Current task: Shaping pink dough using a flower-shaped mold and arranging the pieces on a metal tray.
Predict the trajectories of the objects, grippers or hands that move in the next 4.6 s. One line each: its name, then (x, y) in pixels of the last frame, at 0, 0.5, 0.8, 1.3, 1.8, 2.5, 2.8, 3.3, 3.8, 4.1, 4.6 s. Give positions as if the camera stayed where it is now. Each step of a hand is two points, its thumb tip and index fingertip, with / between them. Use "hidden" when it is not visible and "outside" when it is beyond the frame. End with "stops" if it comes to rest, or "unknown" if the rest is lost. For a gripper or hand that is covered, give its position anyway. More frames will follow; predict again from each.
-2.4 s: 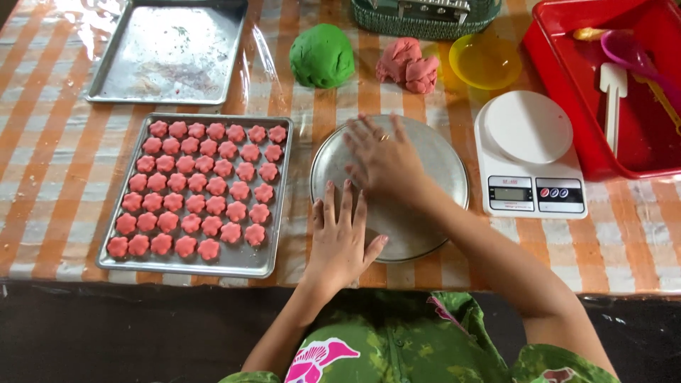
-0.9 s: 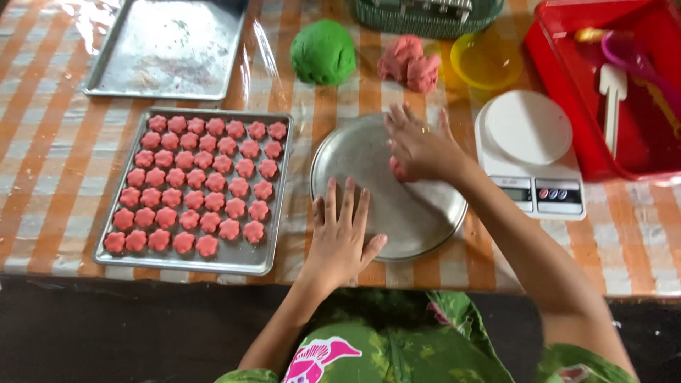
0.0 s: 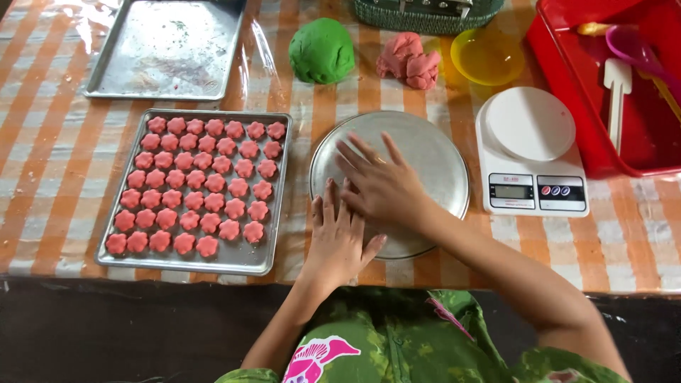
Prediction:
steel rolling pin: hidden hidden hidden hidden (658, 67) (396, 153) (404, 164) (401, 186) (399, 193) (399, 183) (402, 165)
left hand: (383, 236)/(362, 196) (385, 236)/(364, 198) (385, 237)/(366, 193) (387, 238)/(366, 188) (388, 239)/(367, 189) (365, 171)/(365, 130) (358, 179)/(357, 155) (383, 230)/(358, 178) (378, 257)/(356, 190) (394, 243)/(359, 170) (394, 163)/(367, 143)
right hand: (339, 187)/(338, 150) (342, 167)/(339, 137) (372, 162)/(369, 128) (606, 123)/(597, 113) (635, 94)/(648, 76) (435, 171)/(440, 152) (430, 180)/(434, 153) (419, 235)/(431, 182) (417, 257)/(426, 191) (413, 200)/(421, 161) (409, 155)/(411, 133)

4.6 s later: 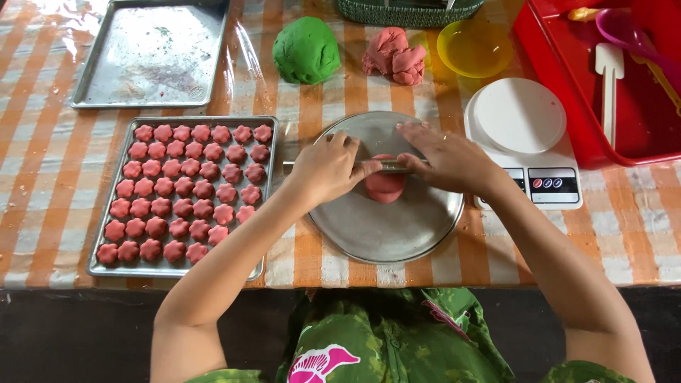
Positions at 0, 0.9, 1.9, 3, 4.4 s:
steel rolling pin: (389, 166) (387, 177) (383, 175) (384, 182) (380, 151)
left hand: (381, 165)/(354, 144) (373, 199)/(359, 152) (386, 190)/(356, 147) (369, 194)/(359, 154) (370, 119)/(358, 121)
right hand: (395, 156)/(398, 132) (403, 183)/(405, 148) (391, 166)/(393, 133) (392, 188)/(399, 147) (376, 115)/(379, 84)

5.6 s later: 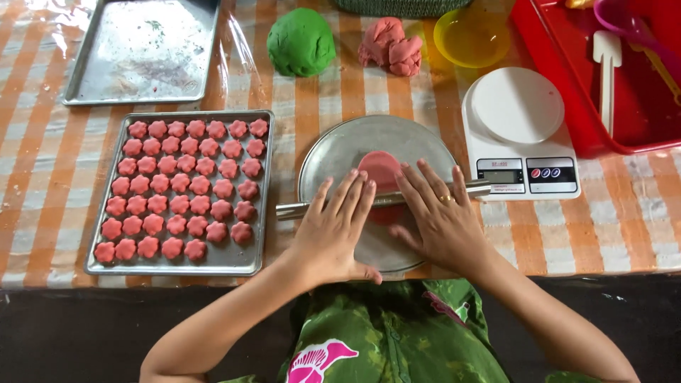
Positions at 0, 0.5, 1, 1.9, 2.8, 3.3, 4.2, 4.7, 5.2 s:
steel rolling pin: (384, 200) (387, 219) (518, 65) hidden hidden hidden hidden hidden hidden
metal flower mold with black handle: hidden hidden outside outside (389, 102) (389, 166) (380, 168) (374, 166) (374, 166)
round metal plate: (379, 194) (379, 194) (379, 194) (379, 194) (379, 194) (379, 194) (379, 194) (379, 194) (363, 162)
left hand: (377, 286)/(372, 186) (381, 280)/(379, 223) (369, 278)/(359, 247) (380, 263)/(379, 217) (397, 254)/(353, 188) (401, 256)/(367, 193) (385, 254)/(359, 187) (383, 254)/(359, 189) (361, 248)/(346, 186)
right hand: (390, 233)/(397, 177) (415, 241)/(401, 208) (553, 142)/(559, 122) outside (399, 80)/(399, 102) (395, 151)/(394, 163) (386, 145)/(379, 164) (403, 132)/(400, 144) (376, 120)/(369, 112)

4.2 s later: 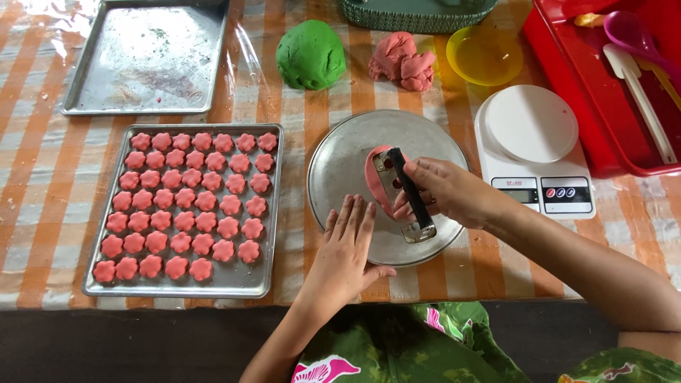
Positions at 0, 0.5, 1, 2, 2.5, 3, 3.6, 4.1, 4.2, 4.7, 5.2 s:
small pink dough portion: (387, 183) (387, 183) (387, 183) (387, 183) (387, 183) (387, 183) (387, 183) (381, 162) (381, 161) (360, 136) hidden
metal flower mold with black handle: (405, 194) (399, 192) (399, 192) (385, 177) (391, 196) (389, 192) (393, 193) (393, 193) (394, 194) (390, 193) (389, 195)
left hand: (398, 274)/(372, 204) (396, 274)/(371, 206) (374, 267)/(359, 203) (439, 219)/(404, 222) (421, 204)/(397, 210) (392, 177)/(436, 179) (398, 172)/(460, 131) (398, 172)/(452, 142) (398, 172)/(440, 153) (403, 174)/(420, 184) (402, 171)/(420, 184)
right hand: (403, 163)/(394, 181) (421, 150)/(416, 162) (394, 138)/(387, 130) (335, 140)/(352, 150) (325, 139)/(337, 140) (414, 77)/(423, 92) (406, 200)/(388, 144) (397, 175)/(388, 156) (397, 166)/(388, 152) (344, 110)/(339, 116) (364, 96)/(353, 94)

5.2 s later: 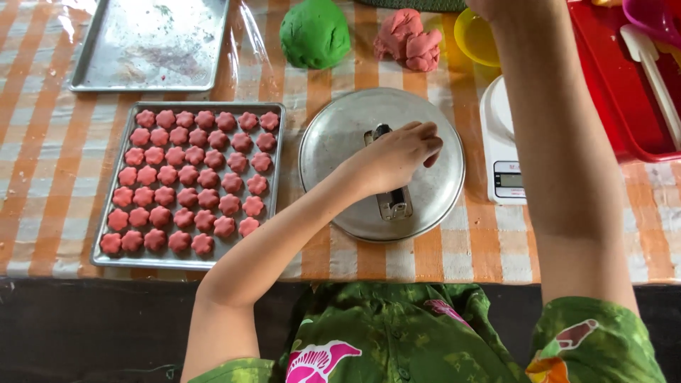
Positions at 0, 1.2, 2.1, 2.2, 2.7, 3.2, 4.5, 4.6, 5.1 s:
metal flower mold with black handle: (388, 172) (390, 169) (389, 171) (389, 170) (391, 171) (395, 171) (396, 166) (403, 139) (520, 8)
pink dough scrap: hidden hidden (362, 169) (362, 167) (363, 191) (415, 15) (384, 69) stops
left hand: (404, 152)/(422, 164) (409, 151)/(423, 158) (365, 184)/(364, 141) (365, 181)/(365, 143) (358, 202)/(363, 176) (420, 23)/(426, 11) (395, 231)/(369, 174) stops
right hand: (366, 71)/(356, 70) (427, 180)/(403, 191) (427, 183)/(391, 178) (427, 184)/(390, 179) (421, 185)/(388, 179) (415, 193)/(393, 179) (393, 156)/(386, 109) (410, 138)/(404, 76) (513, 34)/outside

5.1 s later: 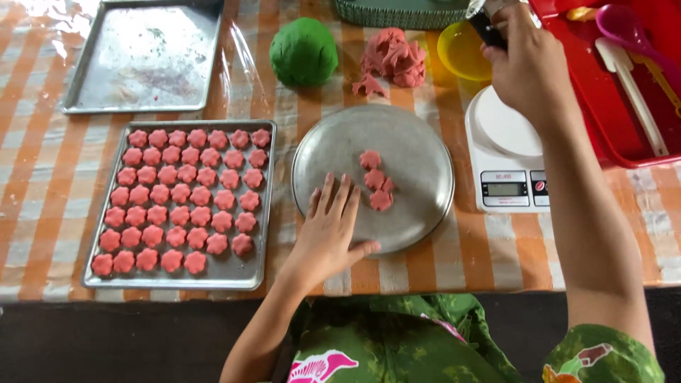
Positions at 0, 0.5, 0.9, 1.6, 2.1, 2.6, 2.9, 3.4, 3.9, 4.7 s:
pink dough flower: (370, 160) (370, 160) (370, 160) (369, 161) (361, 161) (218, 255) (217, 264) (220, 267) hidden hidden
tiny pink dough bit: (388, 185) (388, 185) (388, 185) (388, 185) (388, 185) (388, 185) (388, 185) (388, 185) (396, 188) (411, 179)
left hand: (380, 245)/(357, 188) (382, 256)/(360, 193) (382, 249)/(360, 192) (380, 250)/(358, 194) (367, 226)/(341, 168) (229, 262)/(226, 253) (218, 267)/(213, 257) (241, 248)/(236, 236) (368, 185)/(385, 177) (374, 185)/(388, 177)
right hand: (487, 50)/(492, 13) (455, 17)/(434, 2) (396, 98)/(372, 94) (370, 160)/(363, 155) (366, 176)/(358, 166) (408, 212)/(391, 195) (419, 216)/(403, 201) (408, 194)/(396, 176) (398, 195)/(396, 187) (412, 184)/(406, 179)

